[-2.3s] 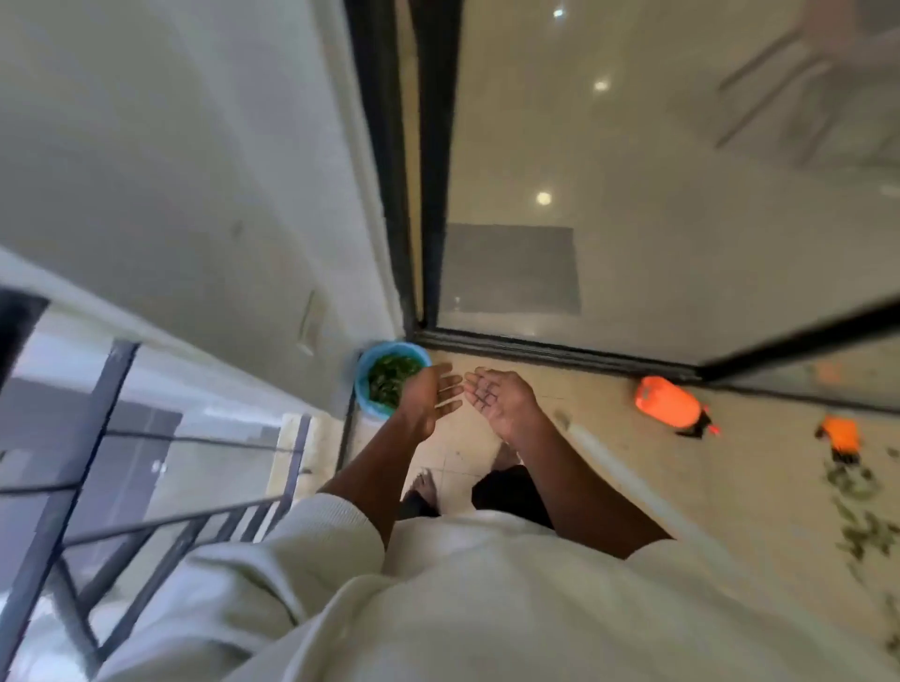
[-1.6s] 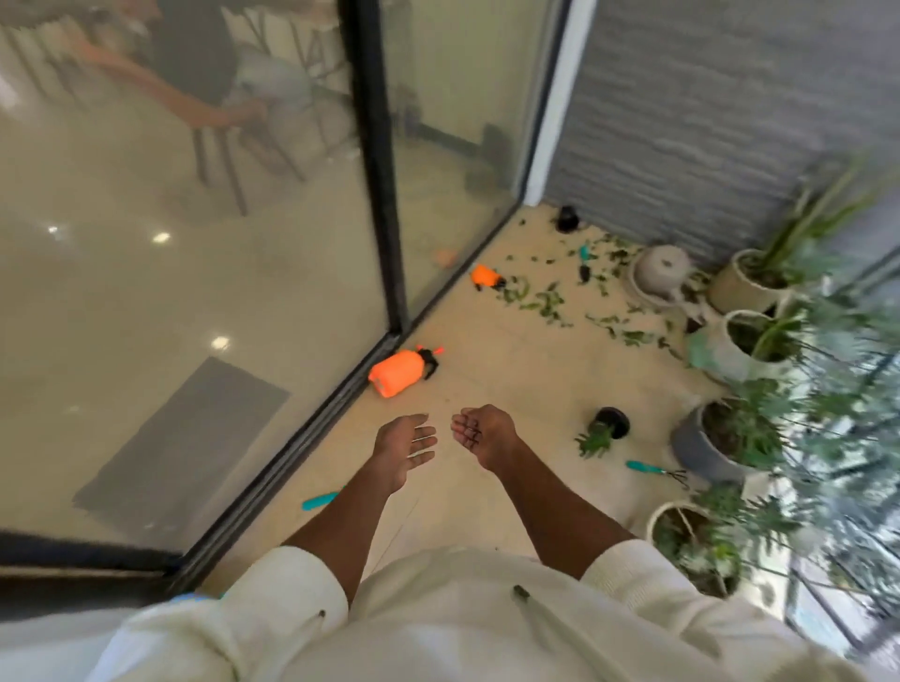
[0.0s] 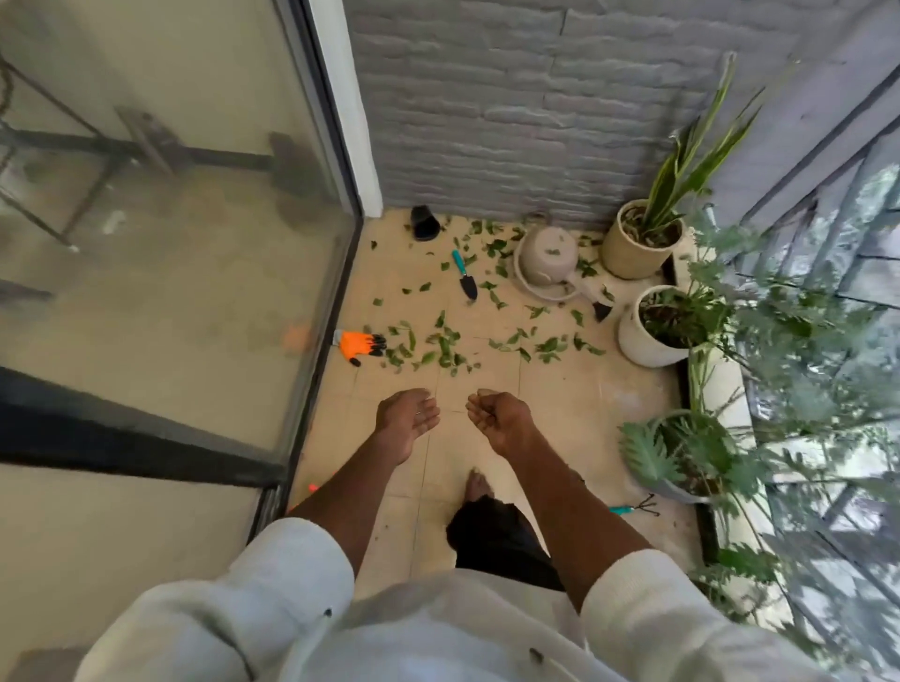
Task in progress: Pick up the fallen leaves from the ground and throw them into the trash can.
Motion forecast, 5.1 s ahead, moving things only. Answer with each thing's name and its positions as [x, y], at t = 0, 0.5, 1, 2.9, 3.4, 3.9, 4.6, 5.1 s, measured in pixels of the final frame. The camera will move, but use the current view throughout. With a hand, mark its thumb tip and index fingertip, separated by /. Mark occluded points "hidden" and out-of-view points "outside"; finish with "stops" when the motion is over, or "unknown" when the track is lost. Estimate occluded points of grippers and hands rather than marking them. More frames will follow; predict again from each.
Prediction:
bunch of green leaves: [444, 346] [444, 346] [444, 346] hidden [423, 357] [410, 366] [416, 367] [408, 369]
left hand: [430, 398]/[432, 400] [447, 356]/[447, 353] [433, 360]/[434, 362] unknown
right hand: [481, 405]/[476, 397] [473, 354]/[470, 349] [456, 369]/[472, 352] [430, 357]/[428, 356] [441, 342]/[452, 326] [438, 362]/[434, 356] [415, 367]/[414, 368] [431, 381]/[427, 368]

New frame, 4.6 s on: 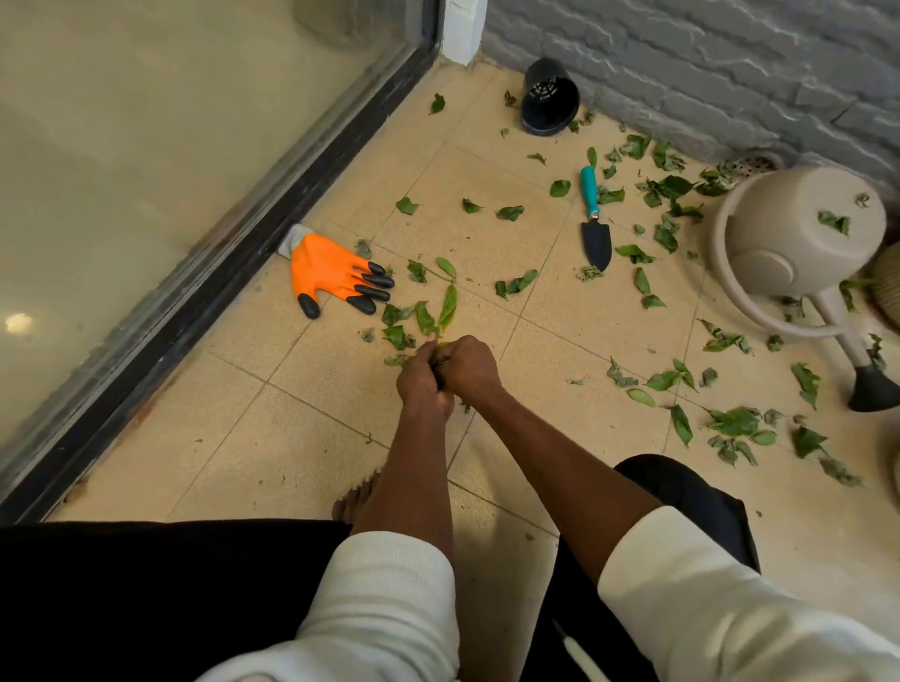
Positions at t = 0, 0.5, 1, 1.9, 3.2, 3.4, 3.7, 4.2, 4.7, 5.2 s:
bunch of green leaves: [437, 366] [418, 365] [383, 372] [364, 365] [365, 374] [361, 373] [358, 369] [319, 384] [274, 406] [281, 389]
left hand: [437, 342]/[449, 342] [410, 350]/[413, 351] [374, 355]/[379, 360] [356, 348]/[359, 352] [361, 366]/[351, 350] [356, 364]/[351, 348] [365, 355]/[354, 343] [315, 379]/[304, 368] [263, 396]/[254, 391] [272, 372]/[267, 373]
right hand: [438, 367]/[432, 367] [462, 412]/[460, 377] [468, 375]/[470, 348] [412, 326]/[423, 310] [363, 362]/[352, 365] [384, 359]/[361, 358] [377, 355]/[366, 360] [403, 388]/[396, 385] [332, 397]/[324, 392] [338, 341]/[329, 340]

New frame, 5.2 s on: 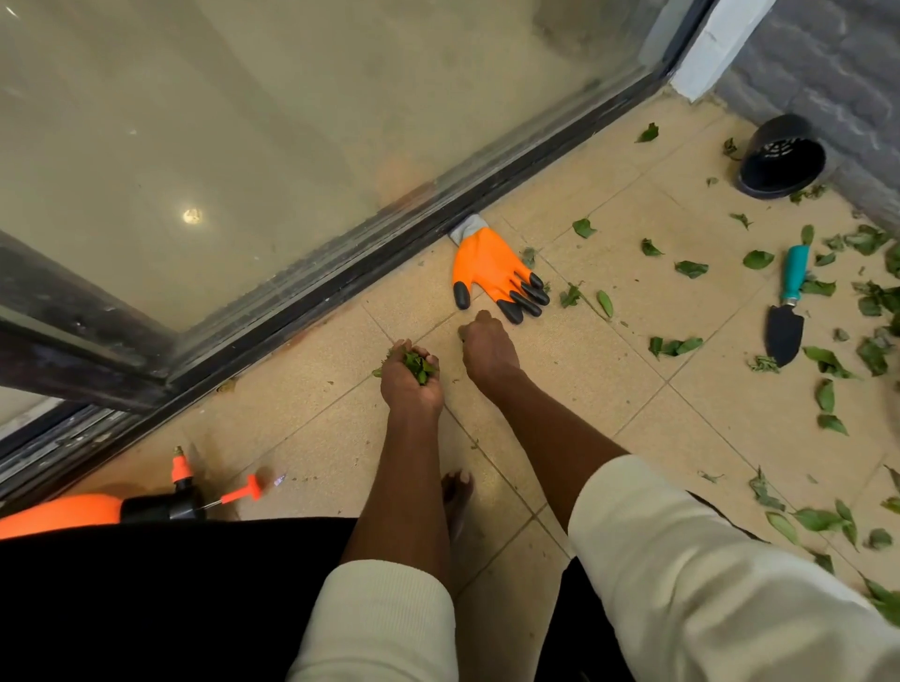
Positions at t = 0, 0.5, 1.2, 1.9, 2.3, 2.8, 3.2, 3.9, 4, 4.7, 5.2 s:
bunch of green leaves: [416, 366] [526, 350] [608, 295] [687, 241] [673, 206] [614, 168] [577, 152] [567, 139] [569, 138] [597, 142] [598, 137]
left hand: [413, 346]/[411, 346] [497, 316]/[529, 339] [690, 261]/[678, 275] [697, 239]/[699, 242] [689, 199]/[688, 205] [628, 155]/[628, 161] [591, 135]/[592, 144] [582, 116]/[582, 126] [583, 115]/[583, 126] [613, 122]/[613, 131] [613, 111]/[613, 120]
right hand: [479, 339]/[469, 334] [536, 358]/[529, 346] [699, 292]/[692, 290] [640, 336]/[638, 331] [599, 312]/[600, 309] [572, 297]/[593, 273] [557, 301]/[556, 295] [545, 264]/[532, 226] [536, 267]/[521, 251] [547, 309]/[538, 300] [590, 226]/[586, 212]

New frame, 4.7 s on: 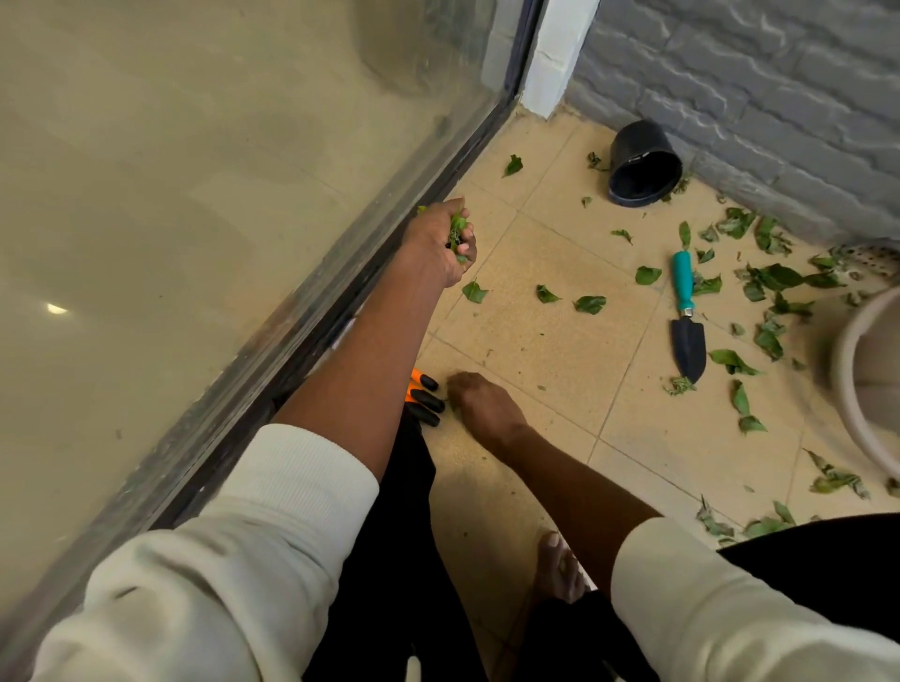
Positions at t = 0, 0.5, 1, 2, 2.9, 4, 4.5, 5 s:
bunch of green leaves: [457, 232] [457, 227] [505, 236] [589, 272] [721, 355] [833, 508] [824, 468] [833, 464]
left hand: [468, 206]/[470, 219] [464, 195]/[467, 208] [516, 206]/[518, 219] [601, 249]/[602, 259] [726, 298]/[734, 348] [893, 508]/outside [850, 463]/[853, 466] [861, 454]/[864, 462]
right hand: [461, 400]/[450, 388] [481, 295]/[473, 277] [541, 296]/[536, 295] [589, 354]/[590, 343] [745, 402]/[747, 392] outside [809, 553]/[818, 596] [703, 548]/[708, 531]

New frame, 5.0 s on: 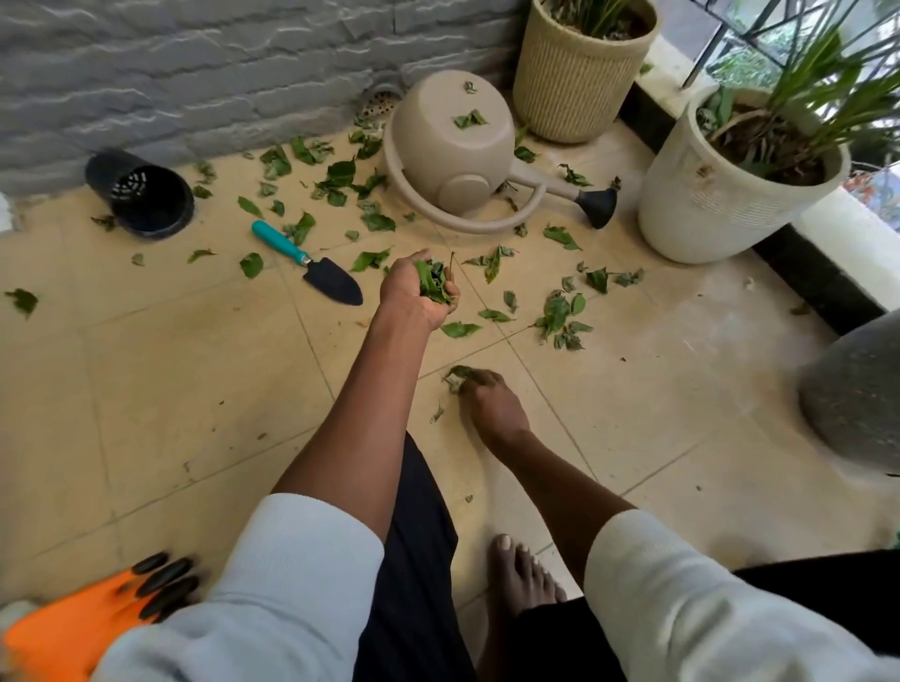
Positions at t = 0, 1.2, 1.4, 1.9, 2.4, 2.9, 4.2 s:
bunch of green leaves: [433, 281] [419, 277] [411, 277] [403, 278] [387, 276] [331, 280] [304, 281]
left hand: [437, 258]/[439, 263] [426, 251]/[426, 258] [417, 251]/[418, 259] [405, 250]/[408, 259] [387, 248]/[392, 253] [331, 249]/[337, 258] [304, 251]/[310, 256]
right hand: [468, 396]/[463, 380] [443, 395]/[443, 392] [437, 418]/[432, 410] [466, 363]/[472, 337] [463, 338]/[463, 330] [415, 345]/[398, 303] [395, 359]/[387, 352]

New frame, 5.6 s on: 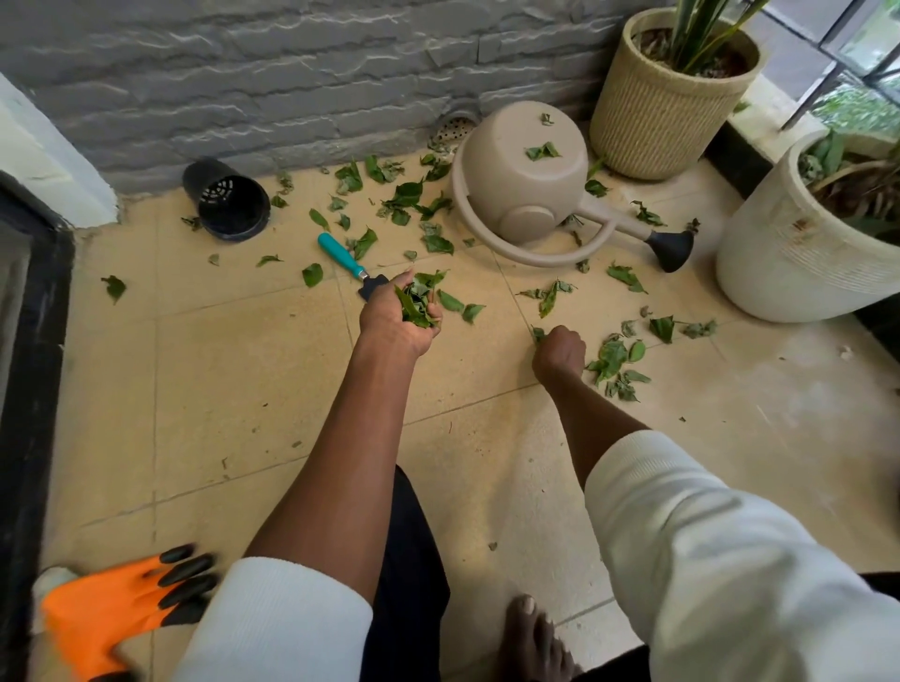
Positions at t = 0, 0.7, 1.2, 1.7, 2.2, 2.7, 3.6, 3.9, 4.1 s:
bunch of green leaves: [416, 302] [344, 305] [343, 317] [382, 306] [385, 311] [445, 330] [567, 307] [599, 302] [584, 305]
left hand: [423, 274]/[425, 281] [344, 274]/[351, 279] [341, 292]/[346, 298] [379, 284]/[392, 284] [385, 274]/[406, 281] [453, 314]/[443, 307] [582, 305]/[594, 294] [599, 298]/[613, 292] [577, 295]/[597, 297]
right hand: [554, 347]/[549, 347] [417, 336]/[412, 329] [405, 331]/[407, 326] [378, 323]/[376, 328] [394, 311]/[384, 310] [472, 319]/[466, 315] [594, 297]/[601, 291] [638, 306]/[628, 304] [611, 357]/[614, 326]

